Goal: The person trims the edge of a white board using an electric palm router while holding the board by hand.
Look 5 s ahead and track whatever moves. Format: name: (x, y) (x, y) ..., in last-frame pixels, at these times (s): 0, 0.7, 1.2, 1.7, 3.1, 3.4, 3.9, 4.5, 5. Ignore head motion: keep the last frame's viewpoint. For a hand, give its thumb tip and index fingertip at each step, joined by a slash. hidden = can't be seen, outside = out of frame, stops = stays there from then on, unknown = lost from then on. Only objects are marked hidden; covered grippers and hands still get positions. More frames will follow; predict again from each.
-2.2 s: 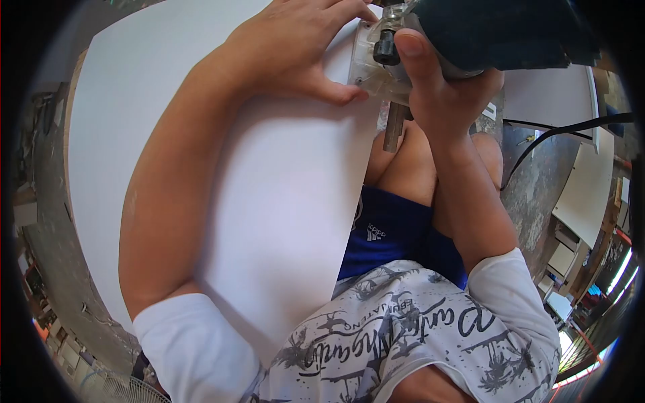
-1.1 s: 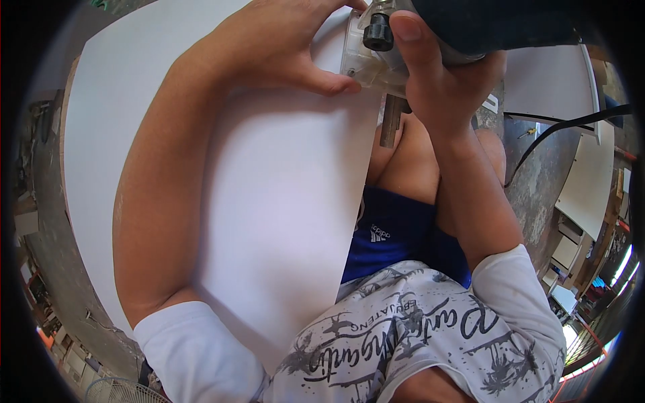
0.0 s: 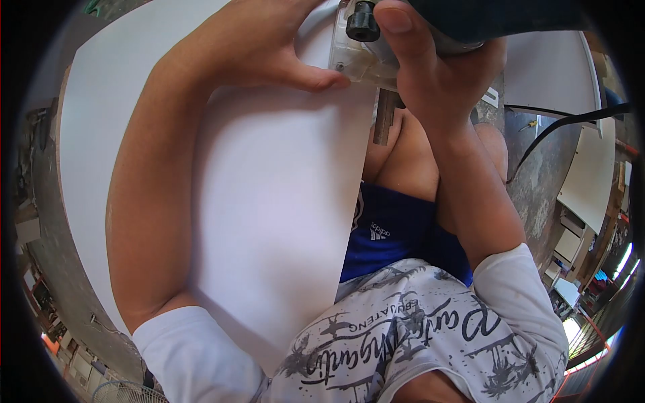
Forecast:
dark teal electric palm router: (456, 18) (453, 17) (451, 17) (451, 16) (449, 16) (450, 14) (447, 13) (446, 10) (445, 8)
left hand: (333, 84)/outside (331, 83)/outside (330, 83)/outside (327, 83)/outside (327, 82)/outside (327, 85)/outside (322, 83)/outside stops
right hand: (365, 21)/outside (366, 15)/outside (369, 13)/outside (365, 20)/outside (382, 32)/outside (366, 25)/outside (371, 24)/outside (378, 17)/outside (375, 18)/outside

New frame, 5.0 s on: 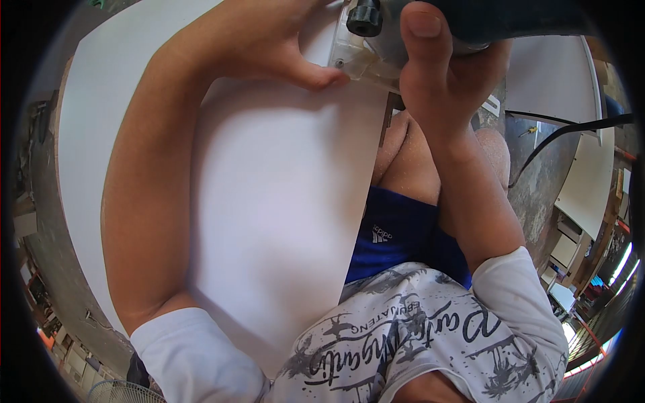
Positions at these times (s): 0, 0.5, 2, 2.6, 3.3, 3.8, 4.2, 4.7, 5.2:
dark teal electric palm router: (466, 19) (465, 18) (460, 15) (463, 11) (461, 13) (461, 11) (462, 8) stops
left hand: (334, 81)/outside (333, 82)/outside (335, 75)/outside (331, 71)/outside (333, 75)/outside (331, 72)/outside (329, 66)/outside stops
right hand: (403, 26)/outside (382, 26)/outside (379, 4)/outside (381, 2)/outside outside outside outside stops

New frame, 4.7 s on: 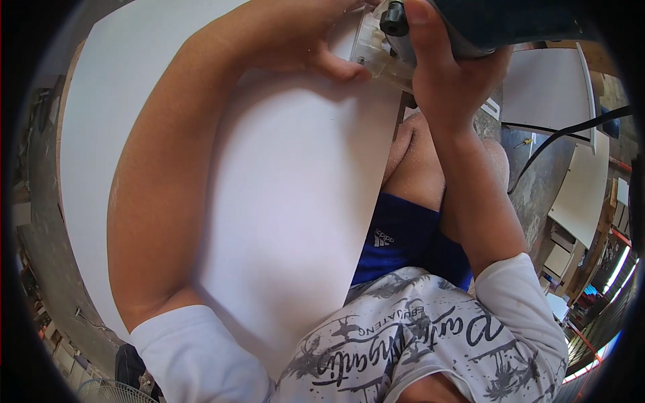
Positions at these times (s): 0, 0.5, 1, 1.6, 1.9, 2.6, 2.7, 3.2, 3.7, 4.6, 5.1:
dark teal electric palm router: (474, 22) (474, 21) (473, 21) (473, 19) (473, 17) (478, 20) (479, 20) (484, 24) stops
left hand: (349, 70)/outside (350, 67)/outside (350, 66)/outside (349, 64)/outside (349, 64)/outside (357, 67)/outside (357, 69)/outside (355, 77)/outside (363, 86)/(386, 2) (369, 91)/(385, 2) (369, 89)/(389, 3)
right hand: (410, 4)/outside (412, 2)/outside outside outside outside outside/(441, 1) outside/(442, 3) (420, 9)/(444, 5) (424, 13)/(448, 7) (424, 13)/(450, 6) (432, 21)/(453, 11)

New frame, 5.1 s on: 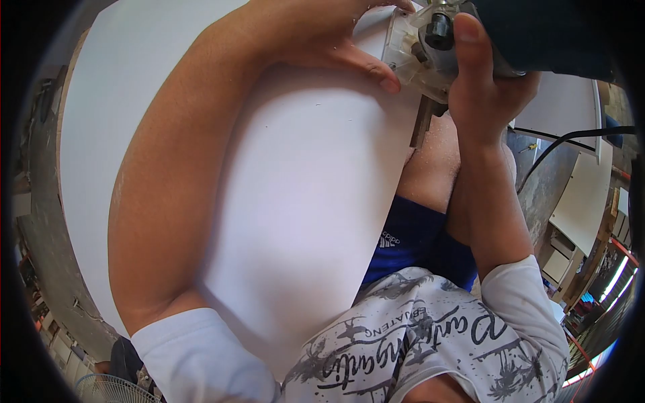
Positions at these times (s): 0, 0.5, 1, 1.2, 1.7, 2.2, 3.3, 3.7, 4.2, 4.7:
right hand: (463, 25)/(480, 17) (469, 30)/(482, 11) (466, 24)/(485, 8) (467, 24)/(483, 6) (461, 20)/(483, 5) (469, 18)/(489, 2) (472, 33)/(498, 11) (477, 34)/(503, 8) (477, 26)/(497, 6) (474, 24)/(493, 5)

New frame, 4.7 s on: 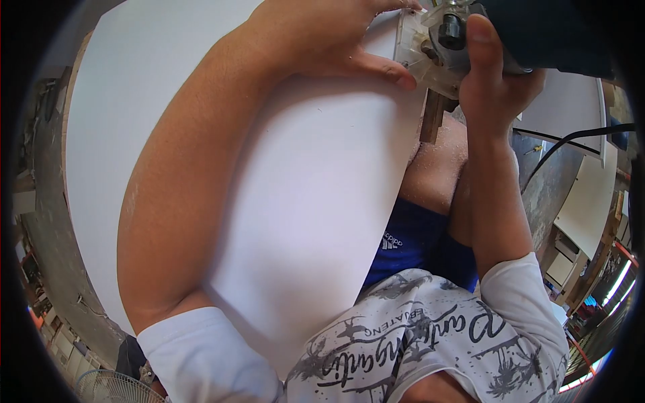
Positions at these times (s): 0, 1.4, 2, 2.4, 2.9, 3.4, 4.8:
dark teal electric palm router: (523, 35) (524, 63) (522, 64) (516, 70) (533, 62) (539, 80) (540, 71)
right hand: (475, 30)/(495, 9) (466, 86)/(504, 23) (464, 73)/(506, 30) (444, 65)/(502, 38) (479, 75)/(498, 27) (511, 131)/(517, 29) (494, 155)/(521, 14)

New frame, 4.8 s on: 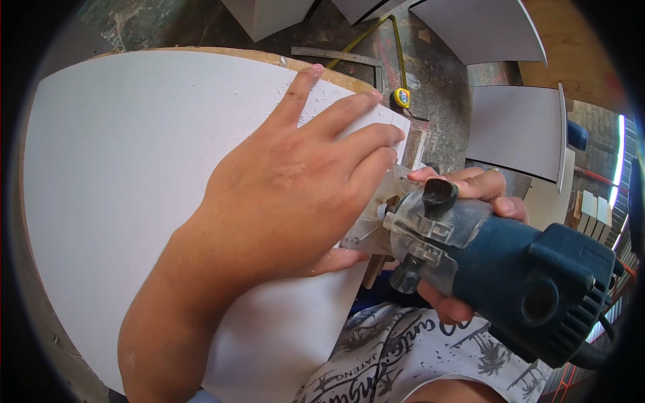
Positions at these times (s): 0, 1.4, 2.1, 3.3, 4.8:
dark teal electric palm router: (499, 264) (495, 265) (493, 265) (490, 265) (478, 261)
right hand: (430, 330)/(514, 194) (425, 331)/(512, 186) (430, 332)/(500, 190) (426, 339)/(508, 182) (438, 357)/(529, 182)

